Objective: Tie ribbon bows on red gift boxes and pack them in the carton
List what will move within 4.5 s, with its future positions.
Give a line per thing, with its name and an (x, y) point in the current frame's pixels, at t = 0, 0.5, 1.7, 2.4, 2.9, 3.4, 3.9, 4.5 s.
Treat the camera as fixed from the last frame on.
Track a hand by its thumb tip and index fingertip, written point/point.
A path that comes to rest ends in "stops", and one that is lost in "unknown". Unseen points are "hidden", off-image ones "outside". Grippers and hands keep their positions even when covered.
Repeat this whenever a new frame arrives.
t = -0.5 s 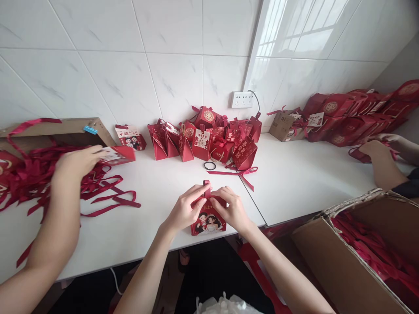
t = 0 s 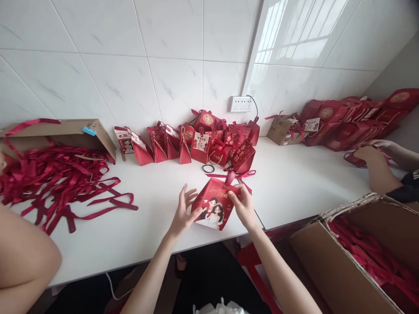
red gift box with cartoon wedding couple: (213, 205) (226, 197) outside (390, 307) (340, 275) hidden hidden hidden
red tapered gift box with gold lettering: (242, 158) (242, 158) (242, 158) (242, 158) (242, 158) (242, 158) (241, 155) (201, 207)
left hand: (202, 207)/(189, 184) (227, 212)/(212, 188) (334, 263)/(351, 258) (337, 259)/(347, 250) (341, 262)/(350, 254) (322, 257)/(330, 246) (260, 225)/(269, 220) (193, 190)/(189, 183)
right hand: (230, 192)/(232, 193) (242, 196)/(238, 191) outside (402, 286)/(403, 302) (334, 270)/(348, 264) unknown

